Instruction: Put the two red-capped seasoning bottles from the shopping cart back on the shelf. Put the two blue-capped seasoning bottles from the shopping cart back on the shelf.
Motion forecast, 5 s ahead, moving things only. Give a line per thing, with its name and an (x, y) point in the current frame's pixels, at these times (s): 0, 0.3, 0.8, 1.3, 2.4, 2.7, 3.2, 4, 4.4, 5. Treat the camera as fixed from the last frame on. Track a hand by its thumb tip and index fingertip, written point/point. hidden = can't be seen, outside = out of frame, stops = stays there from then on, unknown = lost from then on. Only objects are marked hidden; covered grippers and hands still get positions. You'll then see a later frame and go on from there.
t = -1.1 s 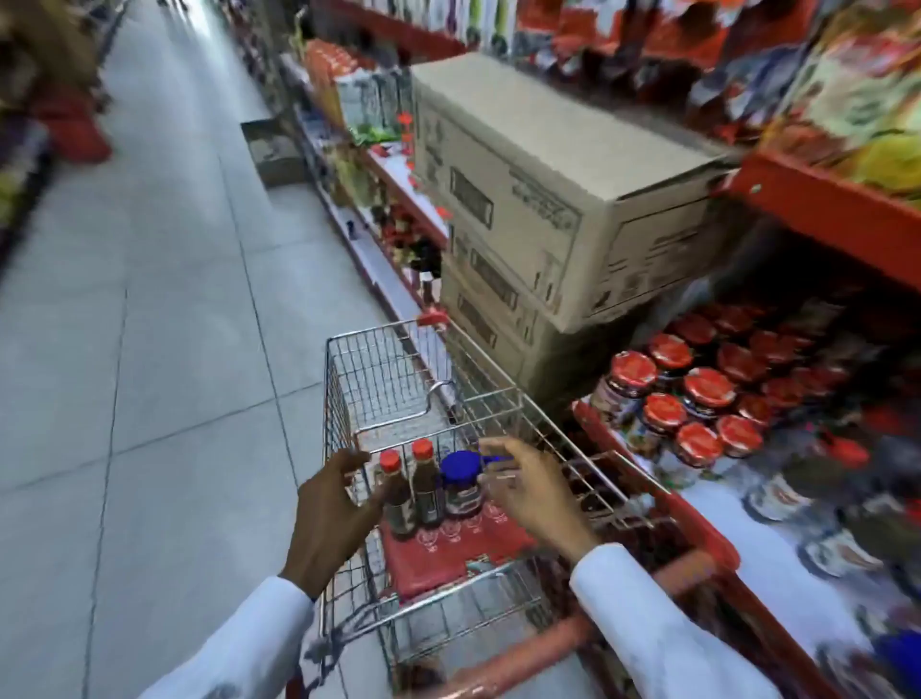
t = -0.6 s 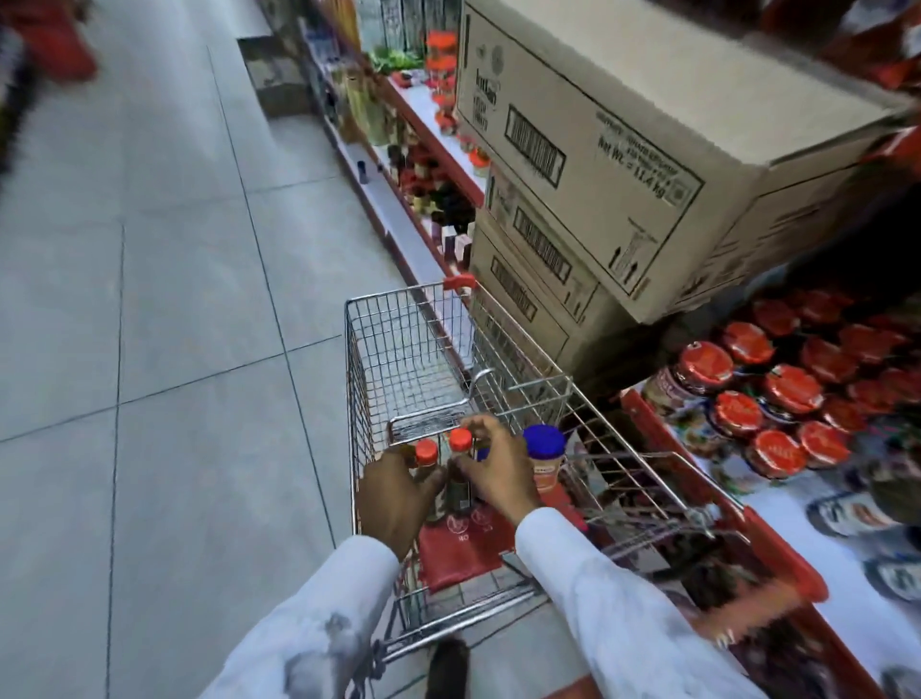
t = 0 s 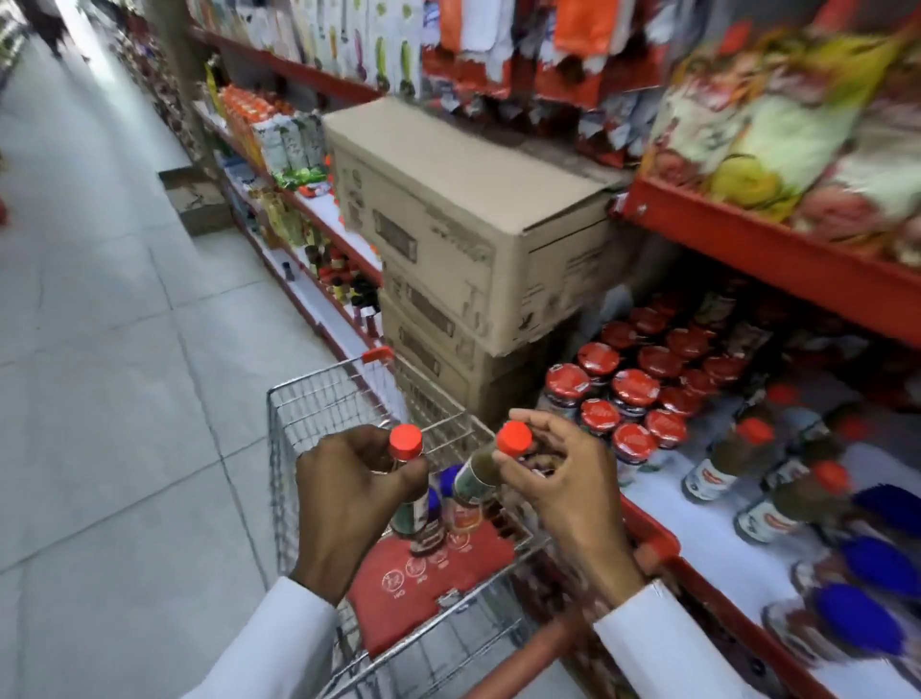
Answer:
red-capped sauce bottle: (409, 483) (619, 442) (718, 477) (713, 479) (704, 476) stops
red-capped sauce bottle: (489, 464) (719, 487) (795, 537) (780, 529) (760, 524) stops
blue-capped jar of dark seasoning: (427, 525) (427, 525) (427, 525) (427, 525) (427, 512) (428, 517) (411, 508) (876, 661) outside outside
blue-capped jar of orange seasoning: (460, 499) (460, 499) (460, 499) (460, 499) (459, 491) (465, 495) (477, 470) outside outside outside
left hand: (424, 471)/(407, 464) (644, 428)/(637, 427) (744, 471)/(732, 475) (749, 486)/(740, 455) (434, 531)/(417, 488) (435, 532)/(414, 489) (421, 524)/(408, 477) outside/(894, 626) outside outside
right hand: (496, 460)/(507, 417) (710, 473)/(739, 436) (807, 530)/(831, 499) (812, 522)/(834, 485) (453, 502)/(459, 459) (466, 511)/(471, 472) (468, 495)/(481, 450) outside outside outside

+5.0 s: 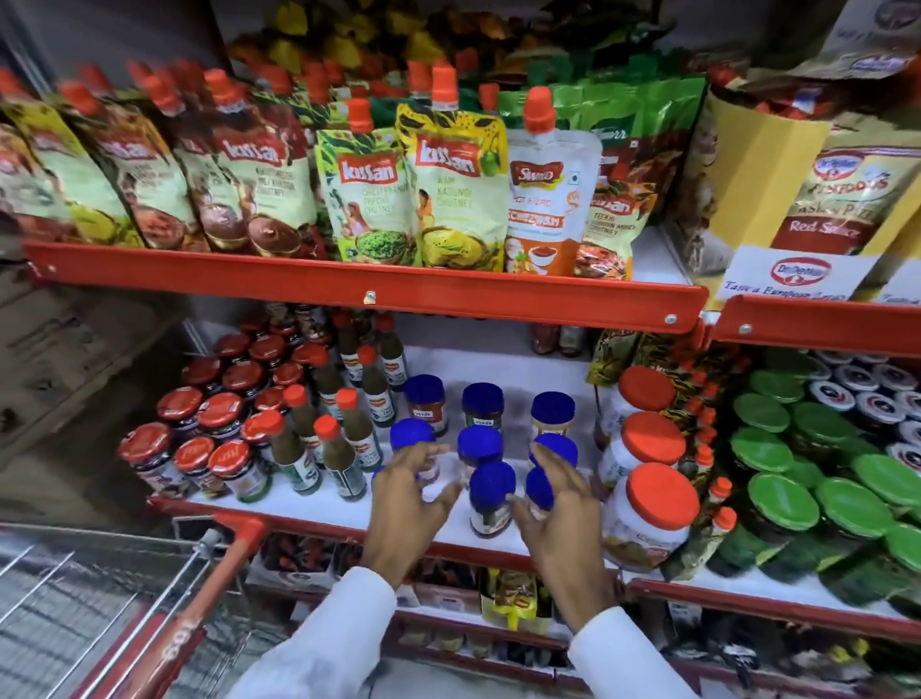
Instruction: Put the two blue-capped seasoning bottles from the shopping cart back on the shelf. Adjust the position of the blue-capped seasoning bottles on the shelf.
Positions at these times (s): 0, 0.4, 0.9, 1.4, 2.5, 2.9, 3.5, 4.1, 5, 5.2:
blue-capped jar of dark seasoning: (491, 499) (491, 499) (491, 499) (491, 499) (491, 499) (491, 499) (491, 499) (480, 505) (472, 504) (470, 502)
left hand: (461, 484)/(451, 448) (276, 472)/(269, 455) (281, 436)/(262, 418) (260, 451)/(279, 417) (273, 454)/(272, 424) (273, 457)/(270, 420) (391, 491)/(406, 480) (457, 508)/(468, 487) (456, 480)/(466, 453) (512, 494)/(518, 461)
right hand: (513, 499)/(537, 444) (365, 474)/(375, 432) (306, 440)/(312, 432) (325, 460)/(321, 422) (320, 467)/(320, 426) (315, 466)/(317, 423) (503, 503)/(488, 461) (491, 506)/(488, 497) (538, 515)/(542, 492) (553, 521)/(573, 481)

